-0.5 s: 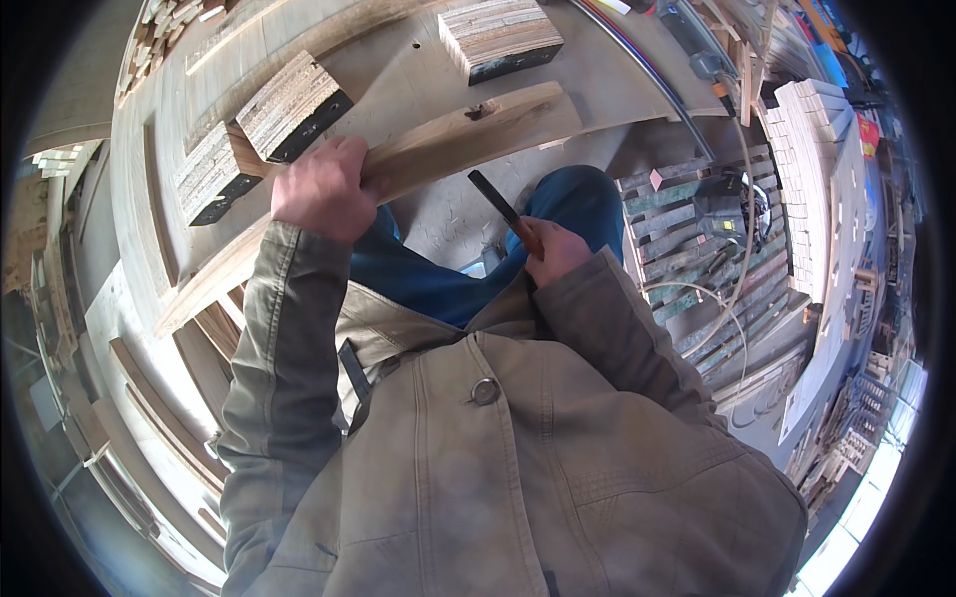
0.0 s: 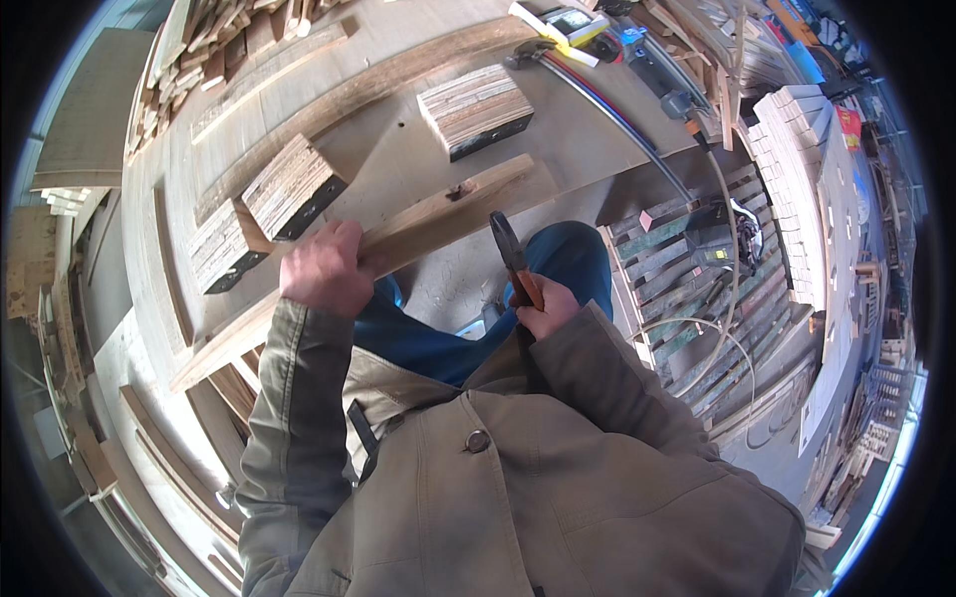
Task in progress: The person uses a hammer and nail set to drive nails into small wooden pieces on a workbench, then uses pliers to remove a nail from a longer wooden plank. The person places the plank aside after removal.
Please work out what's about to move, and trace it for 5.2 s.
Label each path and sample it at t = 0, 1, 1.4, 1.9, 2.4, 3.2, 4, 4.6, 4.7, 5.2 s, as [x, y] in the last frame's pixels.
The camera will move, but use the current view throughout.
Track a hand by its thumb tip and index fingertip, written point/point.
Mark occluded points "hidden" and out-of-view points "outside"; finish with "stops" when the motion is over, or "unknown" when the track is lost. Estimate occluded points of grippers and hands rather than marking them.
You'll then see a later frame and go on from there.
orange-handled pliers: [517, 264] [564, 122] stops
long wooden plank with a dark knot: [366, 254] [355, 268] [350, 268] [329, 283] [336, 308] [306, 326] [241, 339] [201, 361] [201, 356] [175, 371]
left hand: [376, 259]/[354, 246] [365, 265]/[361, 253] [366, 263]/[363, 250] [370, 256]/[371, 245] [397, 305]/[386, 291] [393, 361]/[371, 356] [348, 370]/[361, 339] [267, 455]/[272, 448] [263, 448]/[268, 446] [281, 432]/[278, 440]
right hand: [521, 309]/[513, 283] [580, 160]/[598, 124] [580, 174]/[597, 140] [504, 226]/[508, 166] [524, 277]/[523, 246] [522, 332]/[531, 309] [368, 388]/[375, 353] [439, 324]/[434, 302] [451, 320]/[447, 299] [461, 316]/[459, 296]

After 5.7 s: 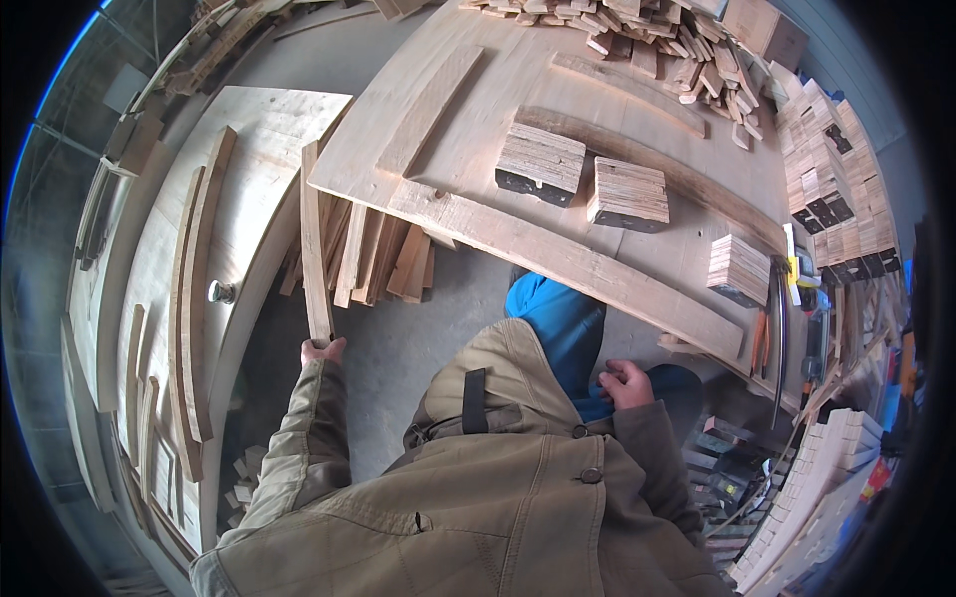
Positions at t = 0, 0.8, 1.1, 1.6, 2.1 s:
long wooden plank with a dark knot: [312, 246] [335, 252] hidden hidden hidden
left hand: [341, 340]/[319, 342] [357, 317]/[335, 300] [386, 352]/[372, 337] [443, 281]/[439, 267] [535, 257]/[541, 241]

